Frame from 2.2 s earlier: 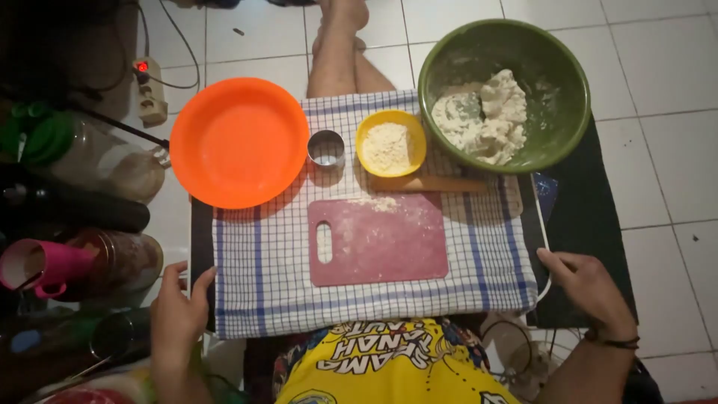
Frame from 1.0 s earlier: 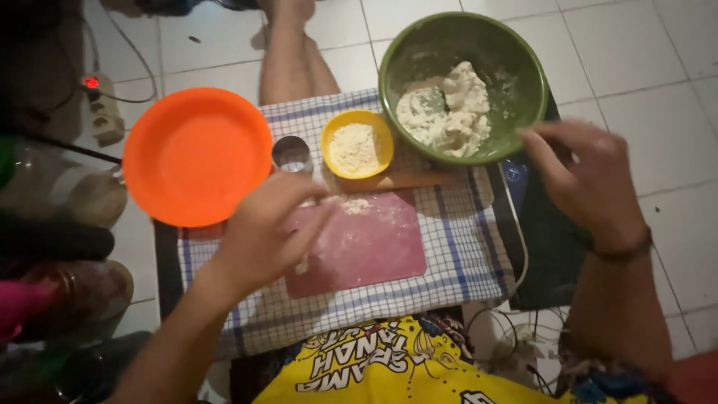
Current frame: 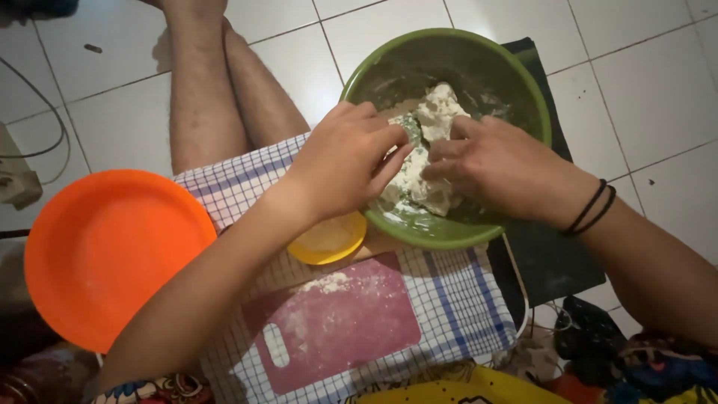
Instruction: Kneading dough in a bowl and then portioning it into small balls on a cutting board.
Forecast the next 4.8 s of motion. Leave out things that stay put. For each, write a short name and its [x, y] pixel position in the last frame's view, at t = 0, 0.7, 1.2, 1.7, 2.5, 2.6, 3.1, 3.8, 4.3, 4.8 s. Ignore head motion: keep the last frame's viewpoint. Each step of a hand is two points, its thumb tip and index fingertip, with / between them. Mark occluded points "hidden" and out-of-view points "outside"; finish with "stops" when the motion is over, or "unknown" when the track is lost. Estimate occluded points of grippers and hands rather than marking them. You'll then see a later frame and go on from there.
large lump of dough: [434, 140] [437, 143] [431, 145] [431, 140] [423, 135] [421, 134] [412, 137] [404, 141] [402, 154] [409, 139]
left hand: [405, 148]/[393, 151] [409, 145]/[406, 132] [401, 144]/[397, 142] [401, 146]/[395, 145] [401, 147]/[398, 146] [400, 149]/[402, 142] [385, 127]/[387, 100] [343, 126]/[339, 82] stops
right hand: [456, 191]/[428, 170] [451, 202]/[430, 160] [468, 164]/[442, 132] [439, 138]/[460, 123] [420, 129]/[444, 98] [414, 117]/[436, 90] [423, 130]/[425, 122] [450, 175]/[403, 132] [384, 124]/[385, 106] [437, 128]/[428, 126]

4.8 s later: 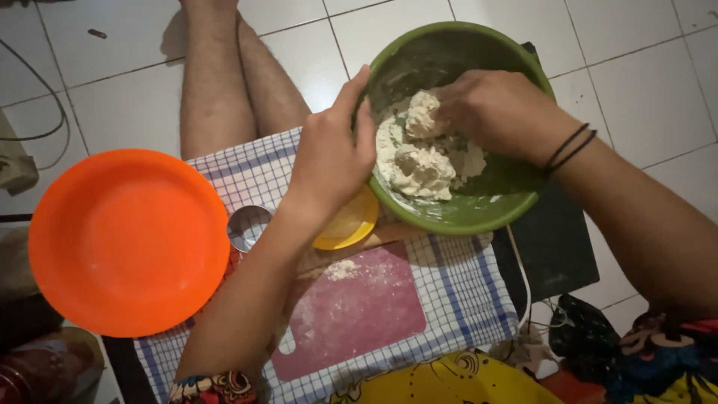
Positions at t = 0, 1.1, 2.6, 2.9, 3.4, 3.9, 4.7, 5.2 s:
large lump of dough: [423, 129] [437, 120] [442, 116] [445, 115] [444, 114] [439, 110] stops
small piece of dough: hidden [440, 178] [473, 159] [478, 156] [469, 153] hidden hidden hidden
left hand: [362, 115]/[365, 67] [369, 119]/[363, 68] [431, 180]/[419, 160] [444, 180]/[447, 149] [447, 180]/[443, 121] [362, 141]/[353, 99] stops
right hand: [451, 119]/[441, 117] [458, 175]/[439, 164] [484, 157]/[474, 140] [487, 153]/[473, 134] [488, 140]/[476, 115] [399, 156]/[388, 154] [403, 156]/[391, 144] [404, 158]/[389, 150]

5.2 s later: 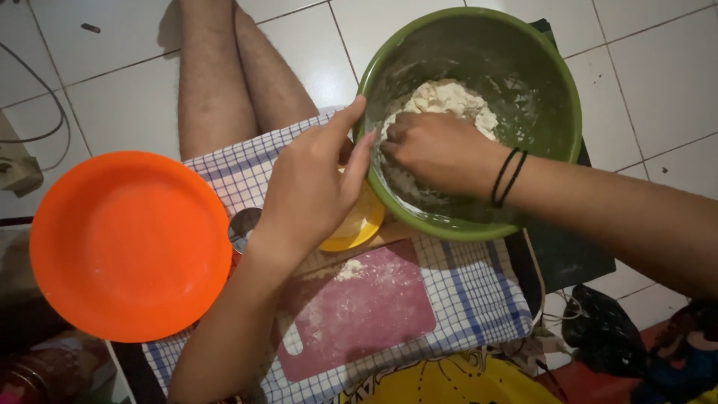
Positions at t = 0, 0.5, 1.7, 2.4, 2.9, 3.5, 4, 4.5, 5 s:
left hand: [368, 142]/[358, 101] [369, 142]/[360, 101] [367, 145]/[360, 104] [365, 146]/[360, 105] [365, 150]/[360, 109] [368, 152]/[360, 112] stops
right hand: [411, 153]/[396, 145] [402, 154]/[382, 133] [423, 179]/[395, 167] [407, 141]/[396, 144] [417, 174]/[384, 158] [410, 177]/[399, 177] [417, 179]/[399, 180] [410, 158]/[391, 146] [407, 176]/[389, 168]

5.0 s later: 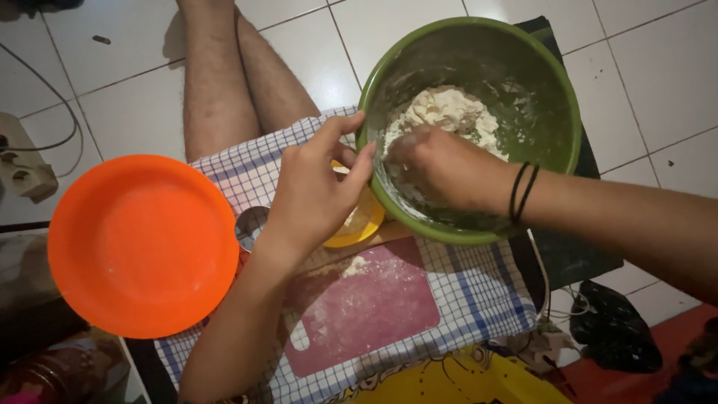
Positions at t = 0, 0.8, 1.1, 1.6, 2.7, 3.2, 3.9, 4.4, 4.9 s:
left hand: [368, 153]/[362, 118] [372, 156]/[353, 91] [373, 153]/[359, 93] [372, 152]/[358, 90] [375, 152]/[362, 88] [373, 152]/[362, 91] stops
right hand: [409, 177]/[391, 169] [421, 169]/[385, 166] [426, 167]/[372, 148] [429, 185]/[393, 176] [423, 188]/[397, 177] [431, 162]/[391, 158] [410, 163]/[400, 159] [427, 177]/[410, 178] [402, 169]/[405, 166]

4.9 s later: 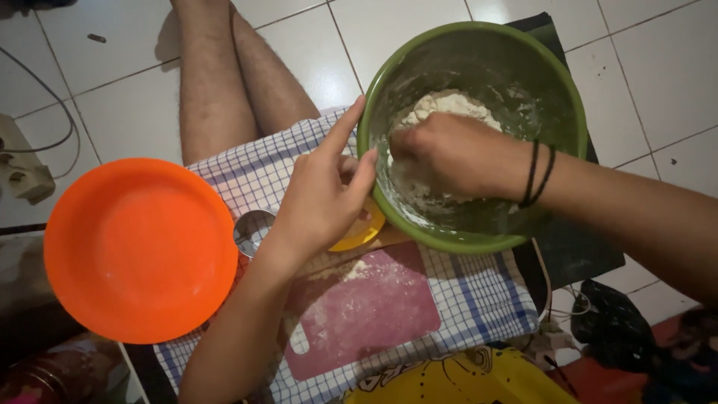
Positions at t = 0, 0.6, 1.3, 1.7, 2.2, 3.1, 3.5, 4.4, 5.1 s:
right hand: [402, 172]/[405, 169] [431, 178]/[422, 172] [431, 189]/[434, 194] [435, 189]/[426, 188] [422, 174]/[424, 175] [412, 162]/[410, 149] [415, 178]/[409, 180] [431, 166]/[391, 161] [427, 154]/[416, 156]

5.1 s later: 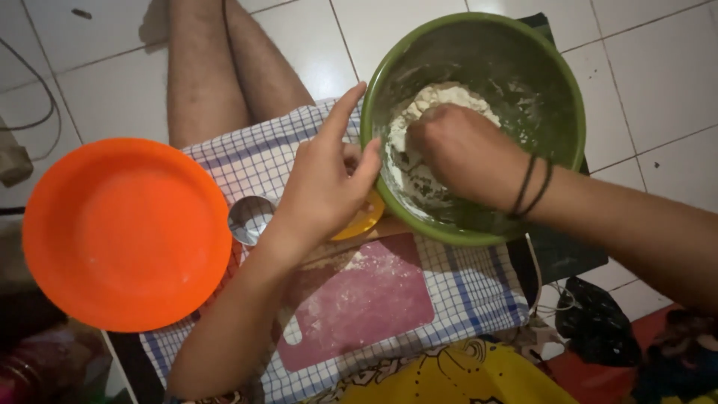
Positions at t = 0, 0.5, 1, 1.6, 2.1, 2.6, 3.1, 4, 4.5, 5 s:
green mixing bowl: [473, 129] [471, 128] [472, 128] [473, 130] [474, 130] [472, 128] [477, 127] [476, 128] [482, 133] [489, 143]
large lump of dough: [444, 99] [442, 102] [442, 107] [443, 103] [448, 103] [445, 98] [451, 99] [447, 109] [451, 105] [443, 135]
left hand: [376, 149]/[360, 84] [375, 150]/[364, 83] [377, 149]/[367, 84] [376, 150]/[365, 87] [375, 151]/[364, 85] [373, 149]/[362, 84] [376, 150]/[367, 85] [376, 152]/[365, 84] [381, 152]/[370, 87] [365, 187]/[336, 125]
right hand: [429, 145]/[417, 147] [432, 156]/[427, 157] [435, 171]/[442, 173] [413, 163]/[410, 164] [422, 171]/[420, 170] [430, 169]/[397, 160] [421, 166]/[408, 156] [429, 190]/[409, 176] [424, 165]/[409, 164] [450, 174]/[438, 151]

